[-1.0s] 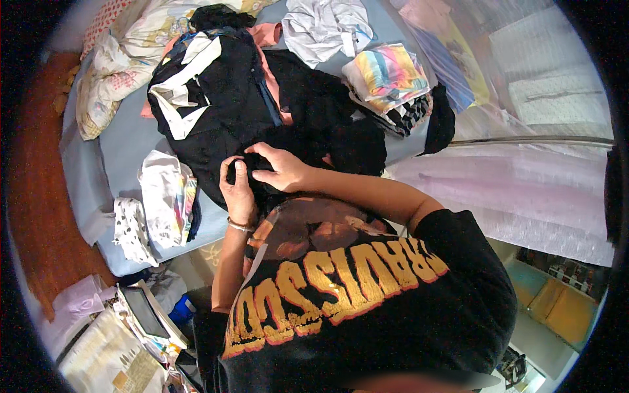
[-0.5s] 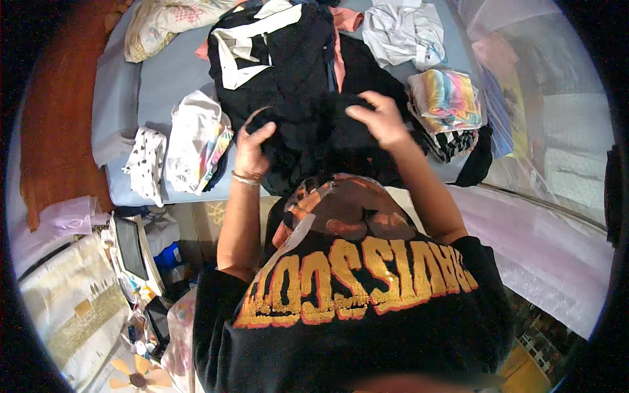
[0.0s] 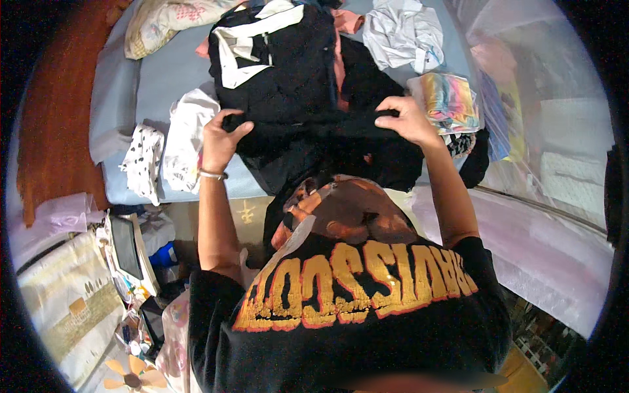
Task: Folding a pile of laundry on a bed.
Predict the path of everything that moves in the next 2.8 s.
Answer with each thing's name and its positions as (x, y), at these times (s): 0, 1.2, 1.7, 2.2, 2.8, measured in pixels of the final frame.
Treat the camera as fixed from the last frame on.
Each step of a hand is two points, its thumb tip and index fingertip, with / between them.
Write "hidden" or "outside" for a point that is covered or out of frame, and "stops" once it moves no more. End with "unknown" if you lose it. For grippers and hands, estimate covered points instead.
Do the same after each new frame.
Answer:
black garment: (319, 145) (329, 140) (335, 142) (327, 153) (355, 156)
left hand: (250, 127)/(242, 117) (304, 136)/(294, 122) (268, 144)/(257, 143) (268, 163)/(259, 165) (293, 148)/(289, 147)
right hand: (378, 124)/(378, 113) (358, 126)/(356, 126) (416, 143)/(417, 138) (348, 156)/(342, 125) (415, 162)/(413, 157)

